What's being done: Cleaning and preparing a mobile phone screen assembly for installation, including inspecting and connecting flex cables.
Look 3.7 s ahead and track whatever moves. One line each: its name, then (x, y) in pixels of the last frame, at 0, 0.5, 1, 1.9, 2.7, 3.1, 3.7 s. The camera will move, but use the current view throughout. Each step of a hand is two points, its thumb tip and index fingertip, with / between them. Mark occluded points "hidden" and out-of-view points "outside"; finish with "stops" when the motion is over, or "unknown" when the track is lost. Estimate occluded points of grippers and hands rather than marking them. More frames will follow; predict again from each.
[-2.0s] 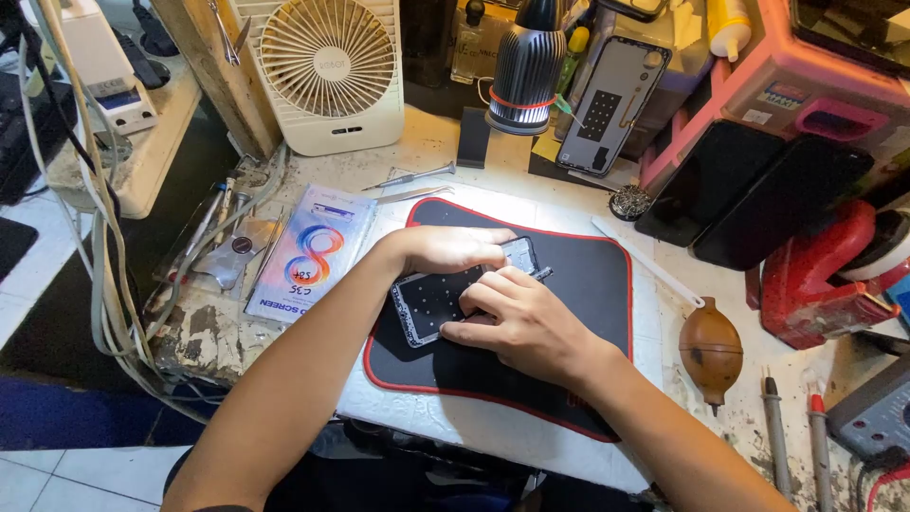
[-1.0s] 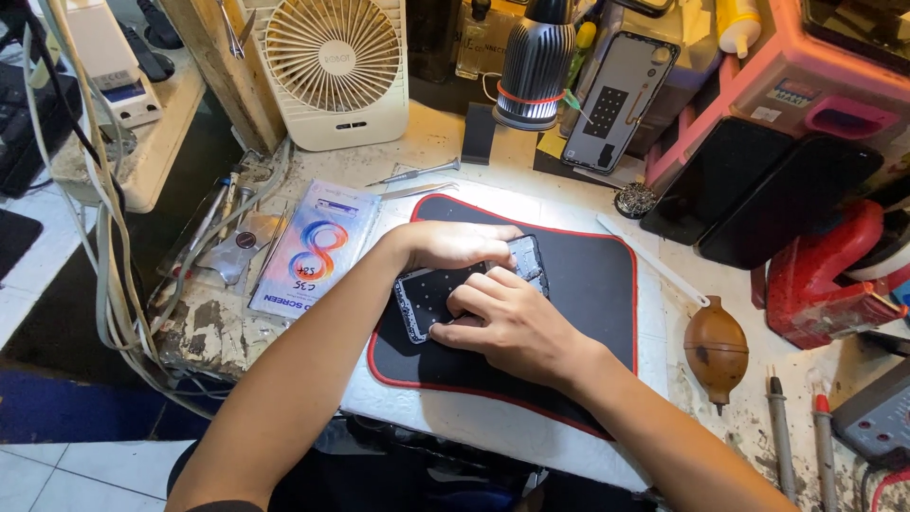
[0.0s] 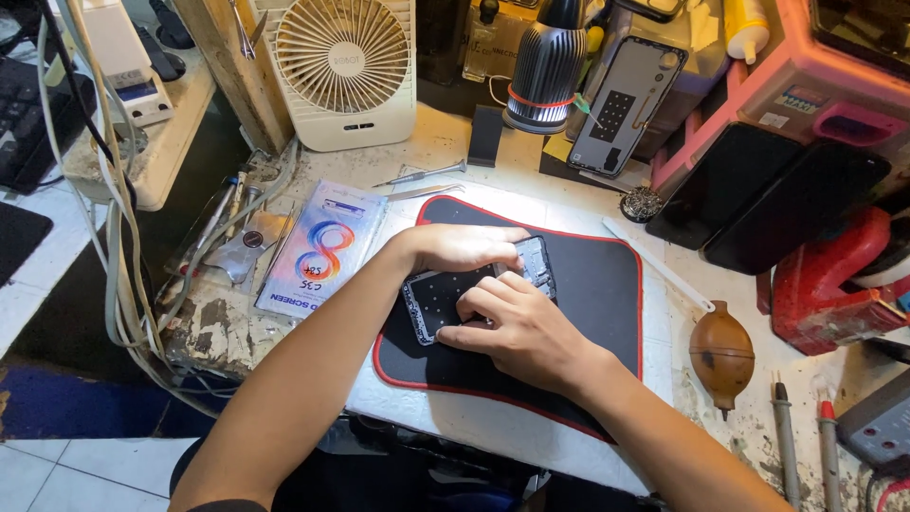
phone chassis with dotted black panel: (476, 290) (476, 291) (479, 264) (480, 235) (512, 239) (484, 229) (485, 236)
black and silver craft knife: hidden hidden (540, 308) (554, 306) hidden hidden (518, 274)
left hand: (518, 261)/(511, 268) (520, 261)/(513, 266) (517, 233)/(520, 232) (495, 195)/(516, 183) (529, 193)/(538, 201) (498, 179)/(506, 186) (502, 192)/(510, 197)
right hand: (469, 319)/(442, 333) (455, 325)/(435, 337) (476, 316)/(452, 324) (502, 308)/(469, 306) (513, 303)/(491, 301) (499, 294)/(490, 285) (517, 275)/(513, 260)

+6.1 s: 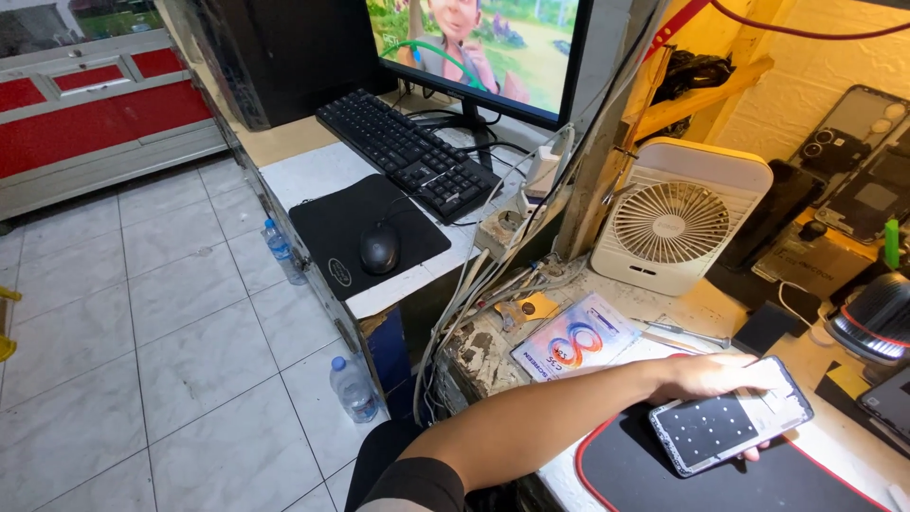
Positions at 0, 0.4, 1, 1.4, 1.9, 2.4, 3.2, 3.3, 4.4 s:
phone chassis with dotted black panel: (731, 417) (730, 418) (736, 421) (735, 419) (732, 418) (733, 415) (758, 418) (766, 422) (764, 409)
left hand: (771, 387)/(774, 398) (774, 386)/(776, 401) (787, 392)/(791, 406) (788, 391)/(792, 405) (781, 388)/(784, 399) (786, 384)/(788, 399) (788, 364)/(829, 414) (799, 363)/(843, 411) (785, 351)/(819, 416)

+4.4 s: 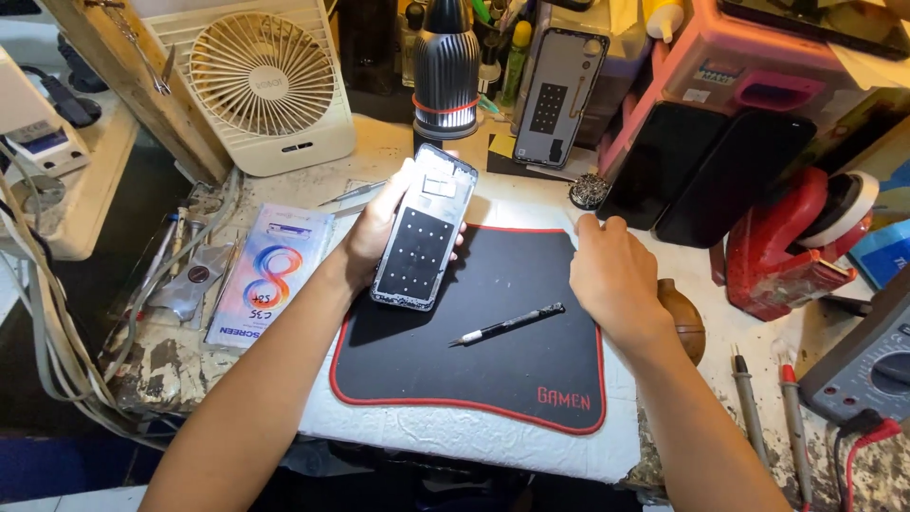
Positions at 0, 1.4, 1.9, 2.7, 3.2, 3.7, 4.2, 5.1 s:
phone chassis with dotted black panel: (425, 229) (407, 221) (401, 212) (398, 209) (403, 212) (399, 210) (409, 219) (431, 251)
black and silver craft knife: (509, 324) (509, 324) (509, 324) (509, 324) (509, 324) (509, 324) (482, 326) (433, 321)
white toothbrush: hidden (483, 269) (458, 302) (464, 332) (473, 341) (544, 260) (551, 271) (551, 271)
left hand: (410, 164)/(461, 205) (392, 155)/(439, 169) (377, 137)/(436, 165) (354, 142)/(415, 116) (374, 141)/(432, 161) (362, 138)/(423, 143) (389, 147)/(443, 175) (438, 184)/(479, 236)
right hand: (587, 260)/(585, 236) (489, 272)/(469, 269) (461, 299)/(441, 301) (464, 328)/(436, 336) (459, 329)/(446, 342) (534, 255)/(526, 245) (488, 325)/(484, 324) (448, 311)/(460, 323)

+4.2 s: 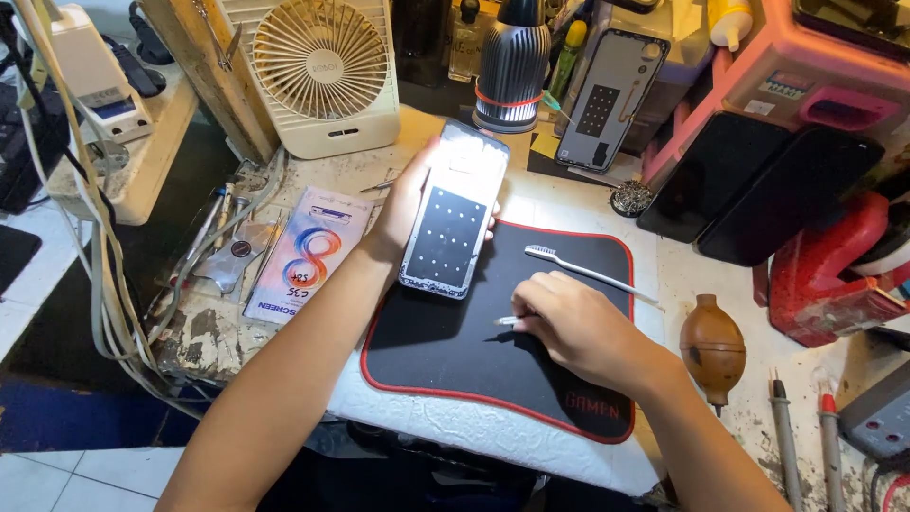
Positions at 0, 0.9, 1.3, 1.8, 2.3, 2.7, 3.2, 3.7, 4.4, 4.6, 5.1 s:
phone chassis with dotted black panel: (454, 210) (471, 244) stops
black and silver craft knife: (529, 321) (477, 315) stops
left hand: (441, 137)/(492, 169) (485, 177)/(520, 233) stops
right hand: (522, 323)/(517, 321) (483, 305)/(493, 318) (481, 303)/(494, 321) (480, 304)/(492, 318) (480, 303)/(491, 319) (484, 305)/(493, 318) (480, 306)/(490, 319) (483, 306)/(490, 317) (479, 306)/(490, 319) (482, 308)/(488, 322) (483, 304)/(493, 316)

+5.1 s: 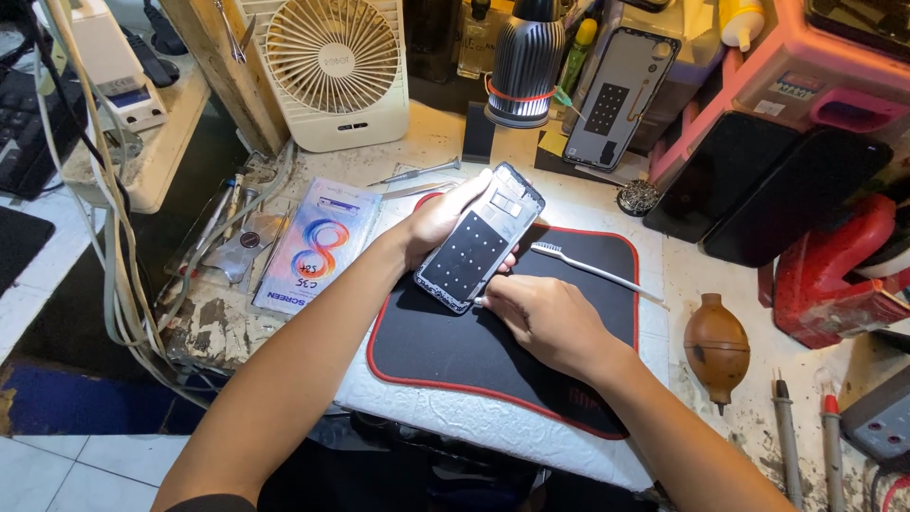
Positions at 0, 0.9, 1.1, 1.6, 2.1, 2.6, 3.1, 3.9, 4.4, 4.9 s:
black and silver craft knife: (488, 303) (487, 307) (488, 307) (498, 308) (481, 321) (498, 322) (489, 371) (512, 316) (489, 326) (483, 324)
left hand: (496, 173)/(527, 232) (494, 174)/(528, 232) (495, 175)/(528, 231) (492, 170)/(526, 225) (484, 170)/(522, 218) (488, 167)/(525, 218) (487, 167)/(532, 218) (486, 164)/(531, 174) (486, 165)/(528, 188) (486, 165)/(526, 179)
right hand: (489, 298)/(498, 311) (488, 305)/(490, 313) (487, 306)/(489, 312) (480, 308)/(475, 297) (479, 313)/(479, 306) (489, 323)/(495, 312) (486, 376)/(492, 372) (495, 312)/(481, 300) (483, 312)/(481, 308) (476, 314)/(485, 311)

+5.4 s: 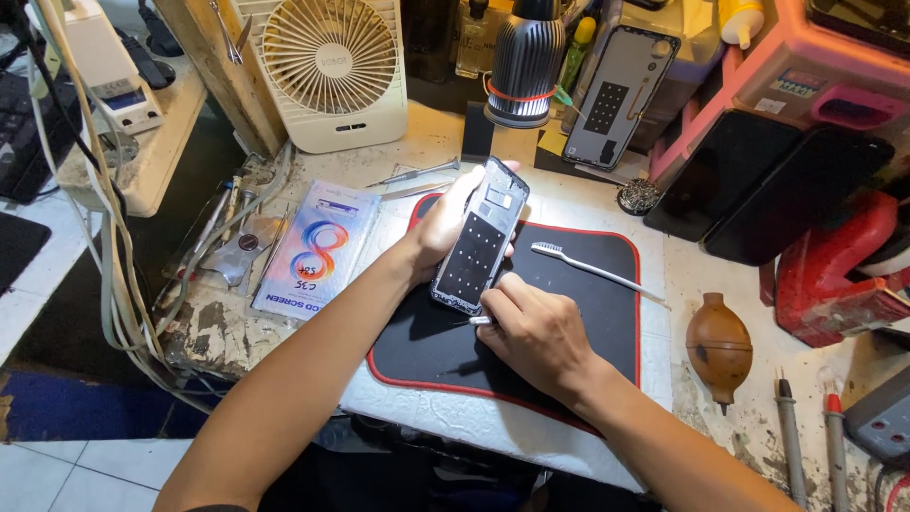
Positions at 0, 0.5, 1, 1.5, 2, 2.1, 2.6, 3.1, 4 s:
black and silver craft knife: (491, 320) (529, 319) (498, 345) (475, 302) (465, 303) (465, 304) (465, 301) (465, 294) (467, 307)
left hand: (481, 169)/(524, 170) (480, 164)/(528, 160) (466, 149)/(521, 160) (460, 139)/(518, 166) (461, 139)/(527, 170) (461, 137)/(528, 171) (467, 141)/(532, 179) stops
right hand: (483, 312)/(491, 310) (509, 311)/(508, 314) (485, 350)/(505, 347) (488, 308)/(469, 297) (478, 312)/(459, 301) (481, 313)/(459, 303) (484, 310)/(460, 301) (484, 306)/(464, 295) (484, 314)/(468, 312)

